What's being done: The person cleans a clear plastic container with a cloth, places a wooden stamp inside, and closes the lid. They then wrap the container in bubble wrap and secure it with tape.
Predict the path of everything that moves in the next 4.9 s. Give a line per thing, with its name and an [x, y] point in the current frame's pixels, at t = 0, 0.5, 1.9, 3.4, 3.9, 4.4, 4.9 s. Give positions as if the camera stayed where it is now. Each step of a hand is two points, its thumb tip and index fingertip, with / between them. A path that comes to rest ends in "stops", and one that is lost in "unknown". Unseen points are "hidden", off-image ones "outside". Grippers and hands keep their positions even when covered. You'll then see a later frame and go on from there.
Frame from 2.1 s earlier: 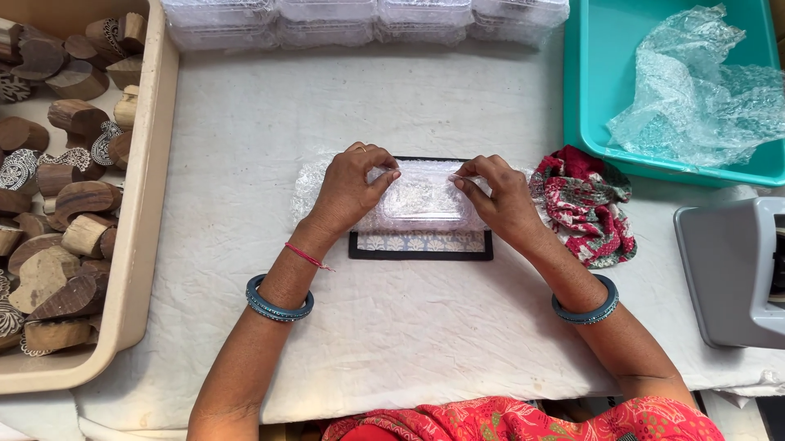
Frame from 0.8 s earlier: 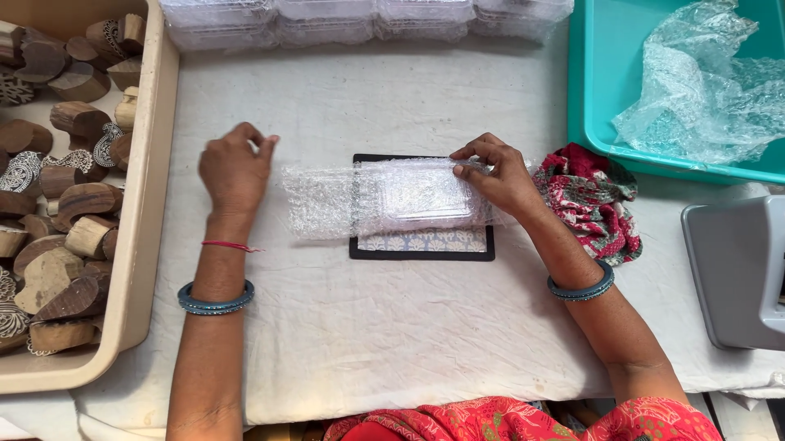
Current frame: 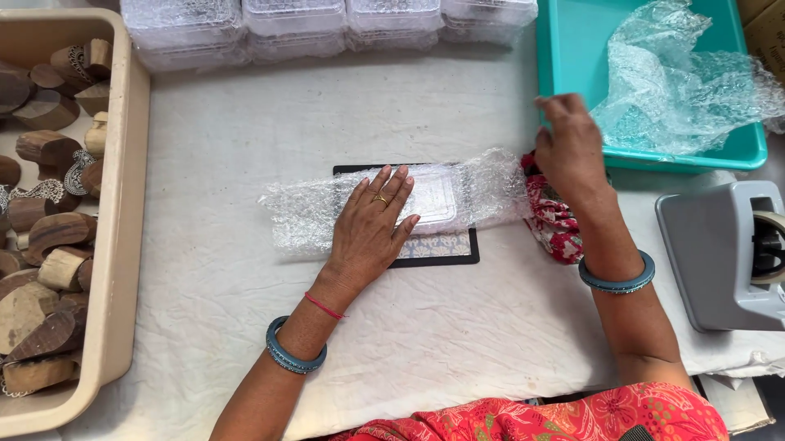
left hand: [418, 218]/[411, 178] [411, 216]/[403, 174] [409, 206]/[389, 170] [410, 208]/[396, 179] [412, 210]/[397, 178] [410, 209]/[396, 177] [407, 206]/[391, 178]
right hand: [536, 134]/[525, 111] [429, 205]/[423, 175] [431, 208]/[435, 166] outside outside outside outside

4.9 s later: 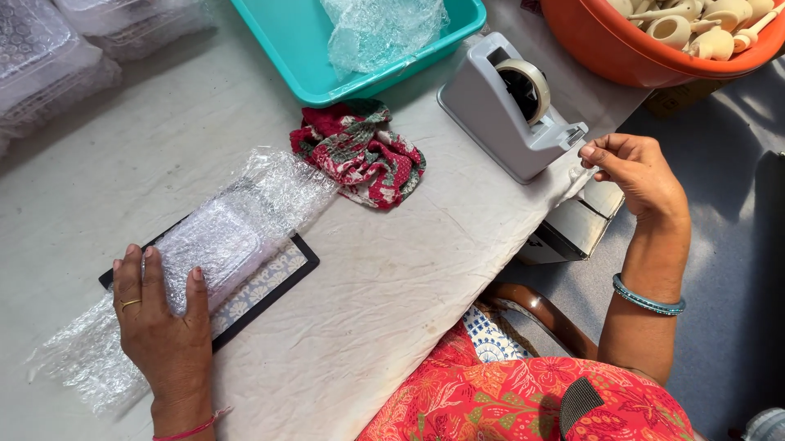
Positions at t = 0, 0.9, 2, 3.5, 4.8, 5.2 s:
bubble wrap sheet around a clear plastic container: [199, 265] [190, 281] [194, 276] [192, 274] [196, 275] [190, 279]
strip of clear tape: [581, 157] [285, 210] [176, 245] hidden hidden hidden
left hand: [197, 271]/[155, 257] [196, 276]/[141, 262] [198, 269]/[150, 247] [197, 270]/[153, 248] [243, 234]/[215, 202] [258, 239]/[216, 205]
right hand: [587, 150]/[583, 151] [291, 203]/[291, 198] [170, 239]/[185, 222] [223, 159]/[220, 155] [271, 237]/[264, 228] [260, 229]/[243, 203]

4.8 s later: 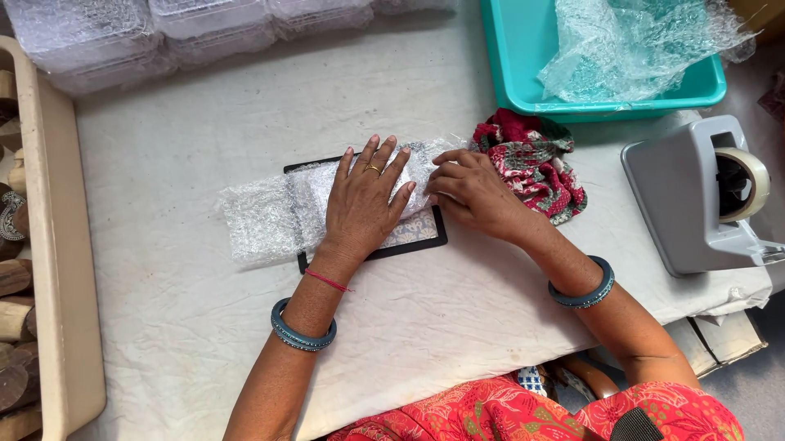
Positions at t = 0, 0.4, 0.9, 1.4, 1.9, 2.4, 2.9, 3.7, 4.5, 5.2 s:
bubble wrap sheet around a clear plastic container: [362, 198] [353, 199] [352, 203] [354, 202] [352, 201] [350, 200] [344, 201] [339, 204] [336, 202] [325, 205]
left hand: [414, 186]/[406, 150] [423, 197]/[405, 153] [424, 195]/[409, 147] [424, 191]/[413, 164] [427, 194]/[413, 164] [397, 179]/[400, 134] [402, 180]/[404, 159] [377, 147]/[374, 122] [363, 207]/[363, 176] [381, 240]/[363, 200]
right hand: [432, 201]/[429, 190] [422, 190]/[419, 161] [428, 193]/[420, 170] [440, 167]/[453, 124] [436, 160]/[451, 148] [425, 157]/[435, 148] [427, 150]/[437, 145] [393, 214]/[388, 166] [412, 171]/[399, 152] [377, 202]/[361, 171]

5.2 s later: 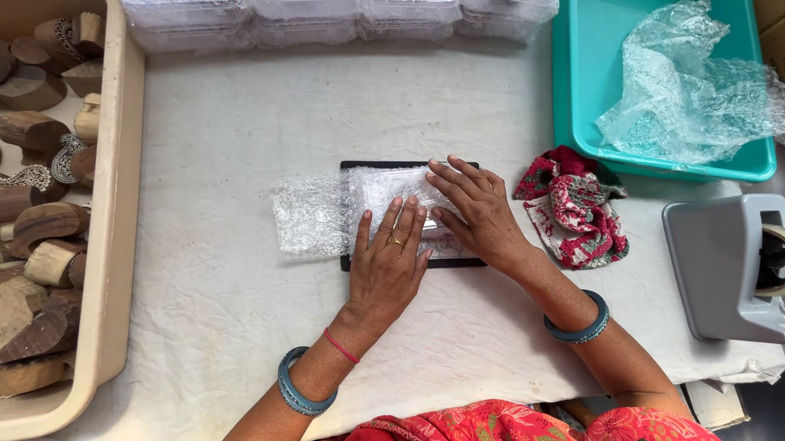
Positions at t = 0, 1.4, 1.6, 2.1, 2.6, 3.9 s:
left hand: [430, 250]/[422, 208] [428, 250]/[425, 211] [431, 247]/[421, 206] [427, 242]/[417, 205] [423, 239]/[420, 201] [355, 269]/[353, 226]
right hand: [434, 213]/[424, 180] [437, 209]/[419, 178] [436, 209]/[418, 181] [433, 210]/[412, 181] [418, 158]/[405, 122] [379, 199]/[354, 165]

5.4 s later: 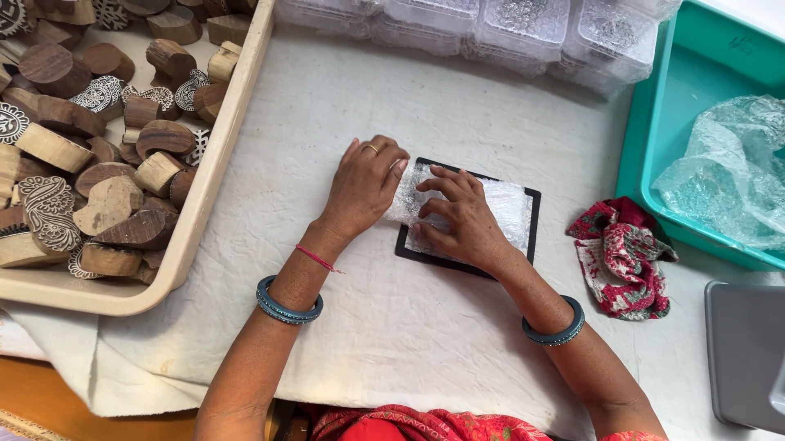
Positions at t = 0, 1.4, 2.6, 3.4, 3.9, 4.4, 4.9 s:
bubble wrap sheet around a clear plastic container: [451, 206] [453, 205] [468, 205] [481, 206] [482, 206] [478, 208] [476, 210]
left hand: [408, 173]/[405, 167] [394, 180]/[400, 178] [424, 172]/[432, 167] [467, 237]/[455, 172] [466, 234]/[454, 171] [473, 243]/[466, 174] [484, 260]/[477, 180]
right hand: [417, 230]/[424, 222] [416, 229]/[421, 219] [471, 193]/[464, 175] [495, 188]/[484, 155] [553, 222]/[551, 197] [492, 229]/[497, 193] [485, 231]/[486, 198]

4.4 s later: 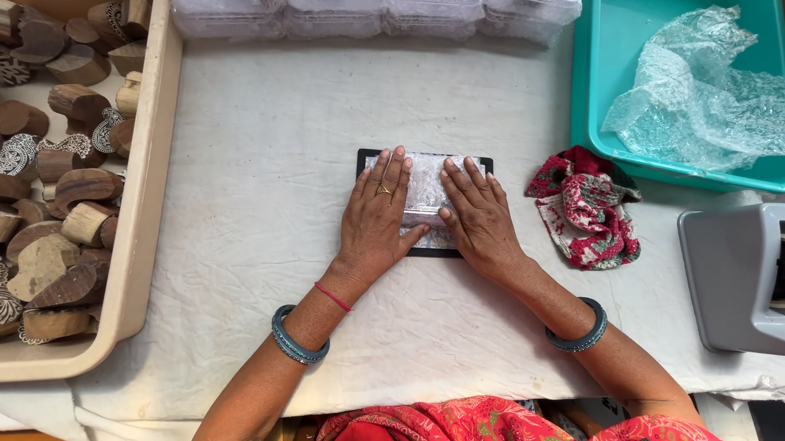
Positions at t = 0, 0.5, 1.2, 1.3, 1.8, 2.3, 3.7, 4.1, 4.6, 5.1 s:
left hand: [430, 227]/[407, 159] [446, 241]/[421, 162] [448, 233]/[420, 171] [448, 233]/[420, 172] [406, 186]/[405, 160] [431, 200]/[419, 167] [430, 203]/[422, 168] [430, 205]/[420, 171] [433, 206]/[421, 170] [435, 209]/[421, 170]
right hand: [444, 209]/[444, 171] [438, 212]/[434, 178] [448, 197]/[428, 171] [445, 196]/[424, 168] [444, 196]/[425, 168] [438, 195]/[429, 161] [439, 199]/[430, 171] [446, 199]/[442, 172] [437, 206]/[433, 180] [467, 201]/[466, 177]

